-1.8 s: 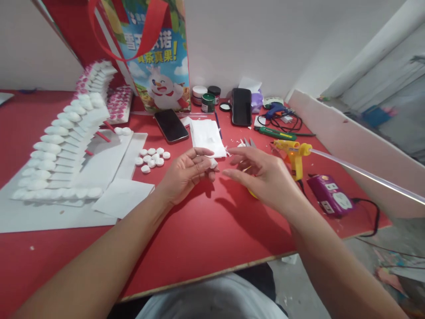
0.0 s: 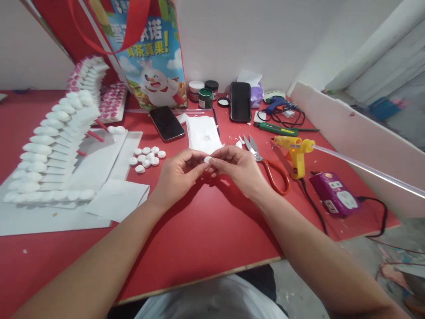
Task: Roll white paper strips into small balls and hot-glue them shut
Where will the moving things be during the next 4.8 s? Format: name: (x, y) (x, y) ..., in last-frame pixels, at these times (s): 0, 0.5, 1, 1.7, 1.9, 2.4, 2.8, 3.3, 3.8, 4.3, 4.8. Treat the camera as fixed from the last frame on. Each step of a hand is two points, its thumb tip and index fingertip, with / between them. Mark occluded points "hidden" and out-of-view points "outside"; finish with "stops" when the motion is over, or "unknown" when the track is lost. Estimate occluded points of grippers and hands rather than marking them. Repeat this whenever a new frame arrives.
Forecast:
small white paper ball: (208, 160) (205, 163) hidden hidden hidden (149, 140) stops
thin white paper sheet: (203, 134) (203, 134) (203, 134) (203, 134) (203, 134) (203, 134) (203, 134) (203, 134) (204, 141) (204, 145) (210, 169)
right hand: (207, 160)/(214, 160) (201, 163)/(215, 160) (214, 154)/(217, 158) (270, 118)/(273, 145) (244, 156)/(253, 158) (250, 151)/(247, 149) (224, 139)/(226, 128) (209, 155)/(209, 154) (213, 149)/(219, 156) (227, 134)/(228, 135) (211, 163)/(212, 158)

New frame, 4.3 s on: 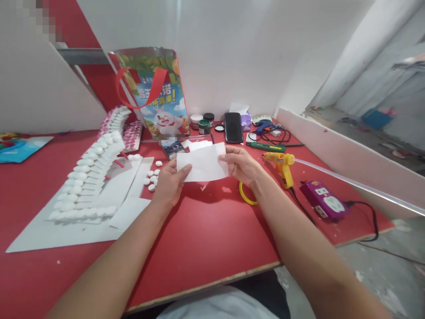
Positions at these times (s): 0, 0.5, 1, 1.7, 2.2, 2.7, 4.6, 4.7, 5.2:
thin white paper sheet: (203, 164) (208, 183) (211, 184) (212, 176) (216, 176) (213, 181) (210, 185) (211, 188) (223, 192)
left hand: (194, 162)/(190, 157) (204, 173)/(201, 169) (202, 170)/(199, 171) (191, 170)/(196, 166) (200, 171)/(199, 163) (198, 168)/(193, 170) (193, 174)/(193, 176) (194, 174)/(195, 177) (192, 172)/(194, 169)
right hand: (218, 155)/(220, 155) (209, 178)/(209, 174) (210, 180)/(206, 175) (214, 162)/(210, 163) (215, 158)/(209, 159) (206, 176)/(210, 171) (203, 157)/(205, 161) (193, 174)/(195, 177) (201, 171)/(204, 182)

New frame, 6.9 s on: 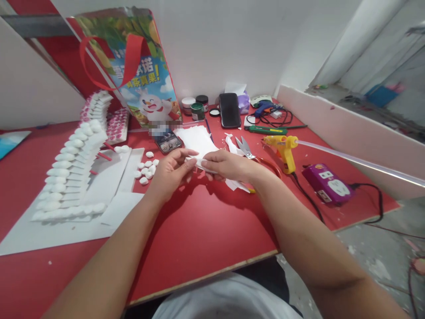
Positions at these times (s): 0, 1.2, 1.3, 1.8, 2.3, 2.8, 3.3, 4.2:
thin white paper sheet: (201, 164) (198, 161) (194, 163) (197, 173) (200, 169) (193, 167) (198, 165) (214, 187)
left hand: (198, 158)/(196, 155) (192, 158)/(192, 158) (191, 156)/(193, 166) (204, 175)/(195, 183) (198, 171)/(192, 178) (193, 165)/(191, 175) (197, 166)/(192, 176) (194, 160)/(193, 162)
right hand: (201, 164)/(207, 173) (200, 161)/(206, 168) (201, 165)/(208, 171) (201, 174)/(205, 182) (202, 166)/(207, 173) (199, 166)/(199, 170) (201, 164)/(206, 174) (198, 160)/(201, 171)

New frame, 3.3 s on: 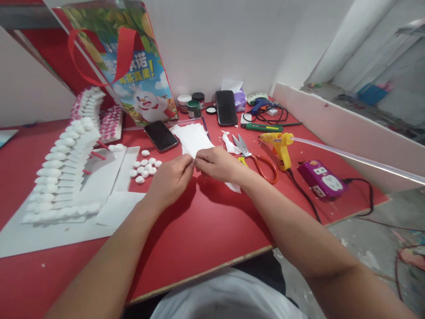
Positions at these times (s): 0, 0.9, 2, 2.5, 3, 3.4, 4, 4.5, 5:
thin white paper sheet: (195, 162) (211, 184) (210, 181) (188, 155) (179, 152) (203, 169) (210, 171) stops
left hand: (194, 164)/(189, 174) (190, 158)/(190, 160) (191, 156)/(197, 157) (186, 154)/(187, 155) (181, 150)/(179, 151) (187, 152)/(187, 154) (188, 154)/(189, 156) (187, 156)/(189, 157) (189, 156)/(191, 159)
right hand: (199, 162)/(203, 172) (195, 158)/(198, 169) (193, 153)/(194, 164) (194, 157)/(190, 149) (197, 161)/(172, 140) (195, 142)/(185, 142) (187, 151)/(185, 152) (187, 152)/(197, 153) (191, 155)/(196, 155)

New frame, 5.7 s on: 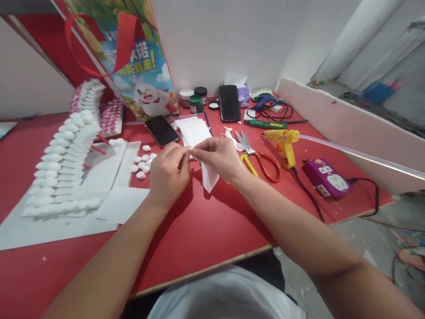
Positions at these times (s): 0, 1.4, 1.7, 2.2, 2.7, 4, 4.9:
thin white paper sheet: (208, 174) (198, 151) (207, 164) (214, 169) (201, 152) (207, 161) (202, 163)
left hand: (190, 152)/(195, 155) (189, 150)/(192, 148) (187, 149)/(191, 149) (190, 150)/(192, 148) (192, 150)/(195, 150) (189, 150)/(196, 149) (193, 150)/(197, 143)
right hand: (190, 151)/(194, 154) (193, 152)/(200, 154) (197, 136)/(192, 146) (186, 150)/(191, 153) (195, 150)/(200, 154) (195, 126)/(198, 144) (192, 145)/(198, 152)

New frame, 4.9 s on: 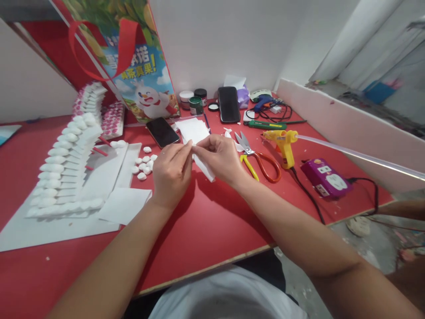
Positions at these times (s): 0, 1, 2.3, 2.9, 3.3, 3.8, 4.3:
thin white paper sheet: (202, 164) (212, 160) (199, 156) (196, 158) (206, 158) (190, 147) (194, 150)
right hand: (192, 147)/(197, 152) (201, 140)/(191, 152) (192, 145)/(195, 153) (188, 139)/(196, 152) (198, 139)/(188, 148) (185, 146)/(186, 147) (191, 149)/(196, 156)

